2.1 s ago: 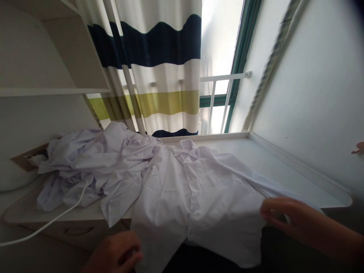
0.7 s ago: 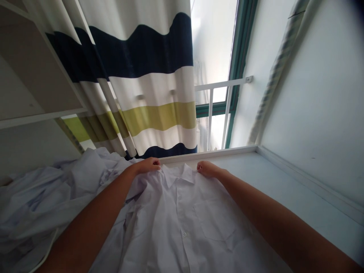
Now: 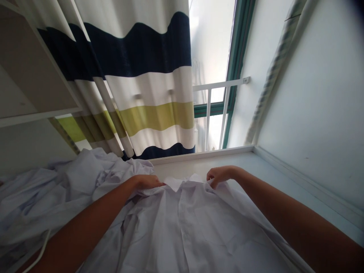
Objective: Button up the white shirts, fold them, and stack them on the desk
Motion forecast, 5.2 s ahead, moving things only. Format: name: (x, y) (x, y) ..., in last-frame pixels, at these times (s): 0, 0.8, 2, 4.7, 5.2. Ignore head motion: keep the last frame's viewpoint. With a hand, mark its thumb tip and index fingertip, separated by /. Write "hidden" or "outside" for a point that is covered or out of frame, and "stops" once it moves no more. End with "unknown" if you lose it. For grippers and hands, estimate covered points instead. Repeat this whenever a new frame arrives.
white button-up shirt: (185, 243) (188, 208) (188, 206) hidden (191, 213)
left hand: (165, 185)/(159, 190) (166, 156)/(163, 160) (172, 157)/(173, 155) (174, 211)/(177, 213) (186, 251)/(194, 217)
right hand: (213, 187)/(210, 184) (196, 155)/(198, 155) (188, 161)/(185, 152) unknown

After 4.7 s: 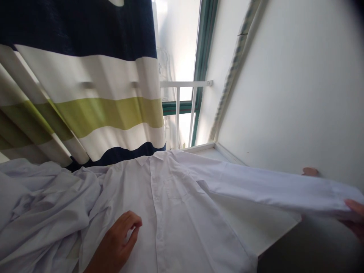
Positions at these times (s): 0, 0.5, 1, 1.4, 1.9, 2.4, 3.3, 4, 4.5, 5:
white button-up shirt: hidden (158, 222) (161, 222) (171, 217) (170, 231) (163, 230) (171, 224) (171, 216) (171, 218) (170, 221)
left hand: (139, 228)/(142, 228) (152, 267)/(161, 226) (196, 173)/(195, 163) (212, 169)/(207, 161) (184, 171)/(186, 168) (115, 180)/(119, 183) (133, 184)/(129, 180) (204, 156)/(196, 157) (202, 157)/(200, 152) (159, 172)/(155, 172)

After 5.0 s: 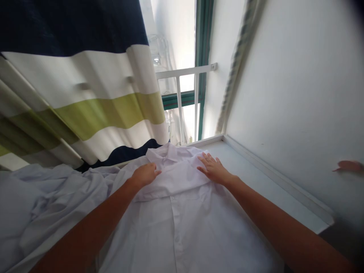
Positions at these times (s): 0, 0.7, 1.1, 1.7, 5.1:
white button-up shirt: (176, 220) (177, 218) (174, 222) (175, 230) (136, 264)
left hand: (163, 170)/(159, 171) (138, 181)/(140, 178) (132, 194)/(134, 187) (97, 234)/(98, 234) unknown
right hand: (199, 168)/(199, 158) (192, 174)/(193, 162) (183, 180)/(183, 165) (139, 213)/(134, 196) outside

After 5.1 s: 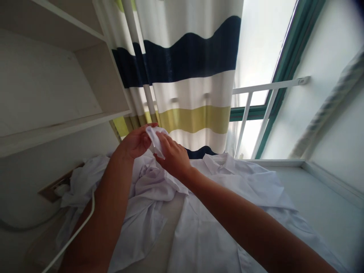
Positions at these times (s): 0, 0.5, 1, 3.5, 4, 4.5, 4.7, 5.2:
white button-up shirt: (233, 227) (227, 223) (234, 227) (232, 234) (234, 233) (236, 222) (238, 221) (239, 221)
right hand: (158, 154)/(157, 133) (199, 111)/(198, 109) (252, 121)/(246, 115) (229, 186)/(228, 187) (237, 182)/(235, 183) (267, 131)/(258, 129) (267, 120)/(258, 119) (287, 141)/(279, 142)

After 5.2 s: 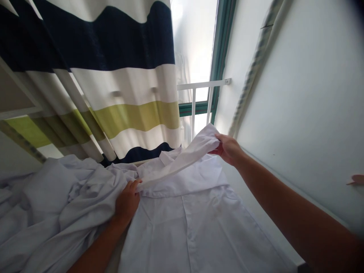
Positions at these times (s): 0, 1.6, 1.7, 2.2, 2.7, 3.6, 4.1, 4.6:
white button-up shirt: (187, 216) (187, 219) (188, 220) (196, 219) (203, 216) (195, 212) (197, 217) (188, 222)
left hand: (135, 193)/(142, 182) (140, 173)/(137, 172) (141, 174)/(136, 175) (134, 204)/(135, 199) (135, 207)/(138, 200) (127, 208)/(133, 204) (131, 226)/(138, 221) (141, 188)/(135, 197)
right hand: (215, 134)/(211, 136) (223, 170)/(223, 165) (224, 169)/(224, 164) (219, 189)/(215, 176) unknown

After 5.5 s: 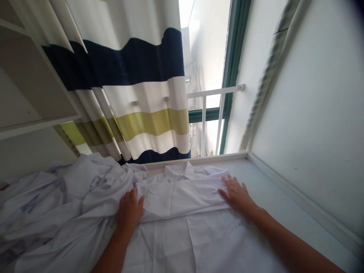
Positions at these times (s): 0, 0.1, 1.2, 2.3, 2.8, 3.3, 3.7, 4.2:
white button-up shirt: (189, 229) (190, 228) (193, 232) (196, 226) (198, 234) (200, 244) (200, 239) (200, 245)
left hand: (143, 196)/(140, 191) (153, 201)/(150, 189) (170, 166)/(168, 168) unknown
right hand: (218, 190)/(220, 178) (218, 193)/(215, 179) (190, 162)/(192, 163) unknown

